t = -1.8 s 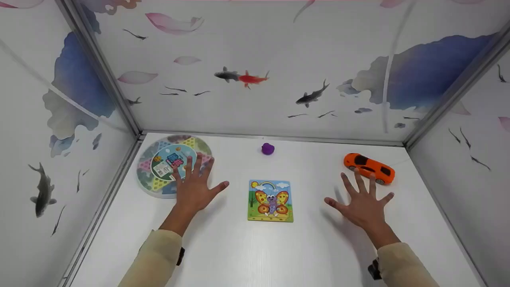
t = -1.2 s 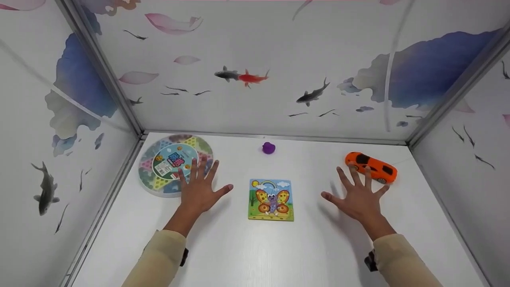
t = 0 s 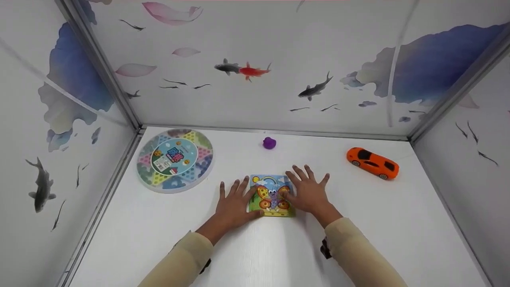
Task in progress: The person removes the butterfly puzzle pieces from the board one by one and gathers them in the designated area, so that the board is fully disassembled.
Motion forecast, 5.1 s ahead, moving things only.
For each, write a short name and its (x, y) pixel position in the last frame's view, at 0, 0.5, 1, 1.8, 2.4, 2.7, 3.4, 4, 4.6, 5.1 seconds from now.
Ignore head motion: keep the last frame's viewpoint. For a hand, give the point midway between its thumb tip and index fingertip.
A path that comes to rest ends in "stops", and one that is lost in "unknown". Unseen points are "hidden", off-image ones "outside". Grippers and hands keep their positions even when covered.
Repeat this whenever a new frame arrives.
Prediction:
sun corner puzzle piece: (259, 183) (259, 183) (259, 183) (257, 181) (256, 181) (256, 181) (256, 181) (258, 182) (290, 177) (304, 182)
right hand: (287, 183) (270, 189) (264, 188) (262, 185) (262, 184) (261, 183) (258, 182) (264, 181) (291, 182) (307, 186)

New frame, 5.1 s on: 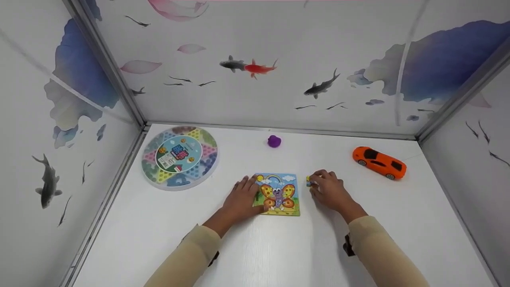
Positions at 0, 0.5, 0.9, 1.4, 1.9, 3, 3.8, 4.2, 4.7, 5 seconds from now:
right hand: (312, 185) (313, 186) (312, 186) (309, 185) (296, 184) (277, 183) stops

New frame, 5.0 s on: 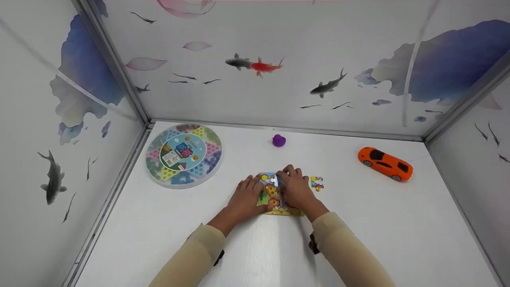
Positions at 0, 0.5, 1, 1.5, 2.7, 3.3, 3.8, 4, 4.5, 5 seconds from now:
rainbow puzzle piece: (279, 179) (277, 179) (280, 180) (298, 179) (333, 183) (332, 182) (335, 183) stops
right hand: (280, 181) (279, 182) (283, 181) (299, 182) (333, 184) (332, 186) (315, 184) (305, 185) (296, 184) (293, 182)

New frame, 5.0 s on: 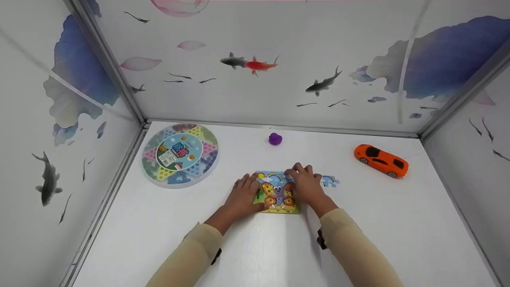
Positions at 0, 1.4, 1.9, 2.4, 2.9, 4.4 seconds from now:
cloud corner puzzle piece: (288, 177) (289, 177) (301, 179) (325, 178) (343, 181) (345, 183)
right hand: (289, 181) (288, 180) (302, 182) (325, 184) (344, 185) (300, 188)

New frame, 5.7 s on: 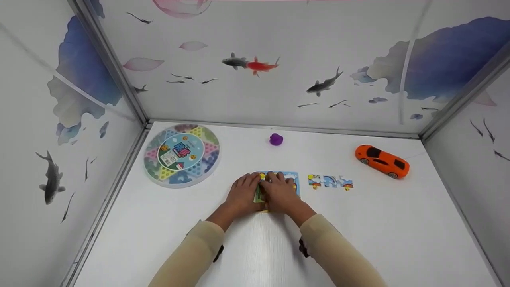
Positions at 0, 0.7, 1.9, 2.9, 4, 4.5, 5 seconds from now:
green butterfly wing puzzle piece: (261, 191) (261, 191) (262, 190) (293, 187) (315, 196) stops
right hand: (265, 192) (264, 192) (266, 190) (292, 189) (315, 202) (315, 202) (310, 198)

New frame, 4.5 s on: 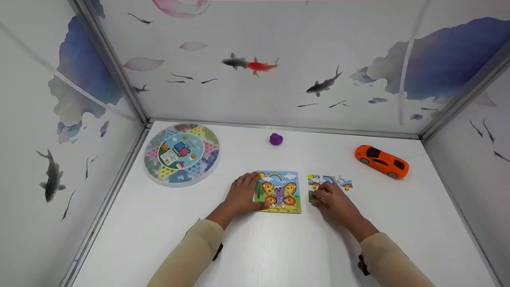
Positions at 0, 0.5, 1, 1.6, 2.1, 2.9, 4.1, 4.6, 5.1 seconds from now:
purple butterfly body puzzle piece: (279, 191) (279, 191) (279, 191) (279, 191) (278, 190) (276, 190) (277, 187) (278, 187) (293, 187)
right hand: (314, 202) (309, 198) (286, 195) (279, 191) (277, 191) (277, 192) (277, 193) (278, 192) (291, 195)

